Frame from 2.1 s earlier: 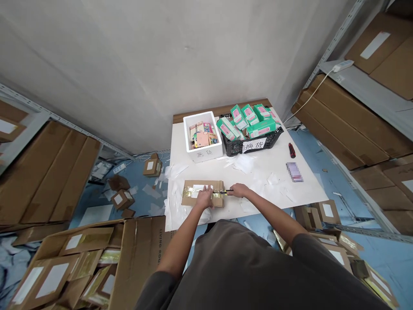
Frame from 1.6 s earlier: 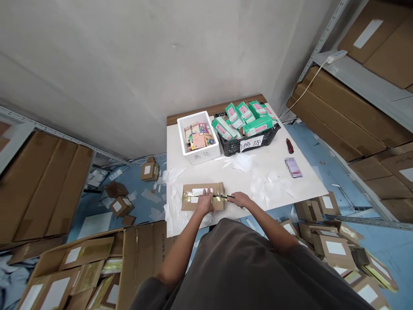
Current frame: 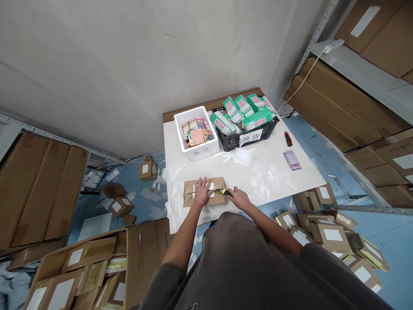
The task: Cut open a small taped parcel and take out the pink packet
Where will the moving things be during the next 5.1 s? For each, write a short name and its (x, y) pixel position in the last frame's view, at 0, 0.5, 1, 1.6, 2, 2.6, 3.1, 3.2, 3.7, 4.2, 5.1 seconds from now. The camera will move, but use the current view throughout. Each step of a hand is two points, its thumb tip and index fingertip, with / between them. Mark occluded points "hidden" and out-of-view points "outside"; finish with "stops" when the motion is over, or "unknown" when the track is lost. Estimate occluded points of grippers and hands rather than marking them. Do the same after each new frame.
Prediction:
small cardboard parcel: (205, 192) (206, 191) (219, 194) (216, 187) (209, 188) (210, 189) (209, 189) stops
black and yellow utility knife: (227, 193) (236, 191) (228, 166) (237, 181) (229, 168) (234, 188) (232, 190) (232, 189) (233, 189) (235, 197) (235, 205)
left hand: (215, 191)/(212, 179) (217, 189)/(211, 178) (211, 195)/(205, 184) (213, 210)/(220, 192) (219, 205)/(218, 188) (218, 204)/(217, 183) (217, 206)/(218, 186) stops
right hand: (227, 197)/(226, 191) (231, 194)/(235, 191) (221, 171)/(228, 166) (229, 187)/(235, 182) (226, 171)/(228, 167) (231, 191)/(237, 193) (232, 192)/(236, 195) (231, 192)/(235, 194) (232, 193)/(238, 195) (231, 198)/(236, 205) (232, 204)/(234, 211)

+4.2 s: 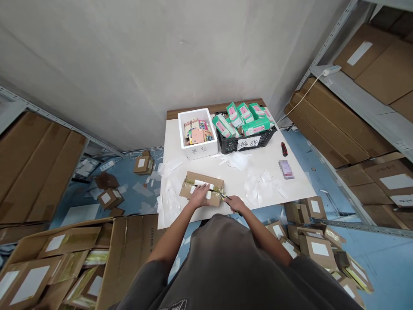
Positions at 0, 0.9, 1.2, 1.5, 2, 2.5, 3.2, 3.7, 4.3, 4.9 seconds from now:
small cardboard parcel: (202, 189) (201, 190) (202, 189) (202, 190) (202, 186) (203, 187) (202, 187) (203, 187) (203, 188) (188, 189)
black and yellow utility knife: (226, 198) (226, 206) (226, 210) (235, 204) (231, 198) (227, 199) (226, 192) (243, 200) (238, 191) (238, 191)
left hand: (208, 207)/(211, 185) (210, 207)/(211, 188) (210, 204)/(211, 186) (210, 194)/(209, 183) (212, 192)/(211, 174) (213, 186)/(210, 175) (212, 184)/(209, 175) (211, 184)/(209, 174) (212, 185)/(208, 175) (190, 182)/(182, 176)
right hand: (223, 199)/(227, 206) (223, 204)/(224, 212) (222, 208)/(224, 216) (232, 202)/(233, 211) (230, 198)/(230, 204) (226, 202)/(227, 199) (227, 193)/(229, 191) (245, 194)/(243, 198) (218, 197)/(223, 190) (203, 179)/(210, 172)

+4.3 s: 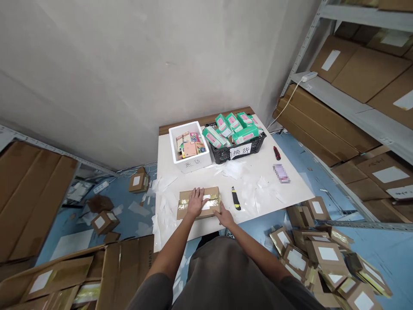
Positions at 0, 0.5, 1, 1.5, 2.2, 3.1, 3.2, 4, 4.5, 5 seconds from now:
small cardboard parcel: (199, 203) (187, 206) (188, 203) (185, 205) (190, 205) (178, 202) (177, 202) (178, 202) (169, 203) (173, 205)
pink packet: hidden hidden hidden (181, 209) (181, 209) (181, 209) (181, 209) (174, 204) (170, 201) (208, 194)
left hand: (208, 199)/(203, 189) (185, 198)/(176, 192) (178, 196)/(176, 197) (159, 207)/(160, 197) (182, 222)/(176, 204) (176, 222)/(166, 209) (177, 222)/(166, 209) (179, 221)/(166, 208) (175, 220)/(156, 209) (171, 222)/(158, 209)
right hand: (215, 211)/(220, 202) (198, 193)/(205, 185) (194, 191)/(202, 183) (187, 200)/(192, 185) (201, 202)/(203, 206) (183, 197)/(187, 188) (178, 200)/(180, 190) unknown

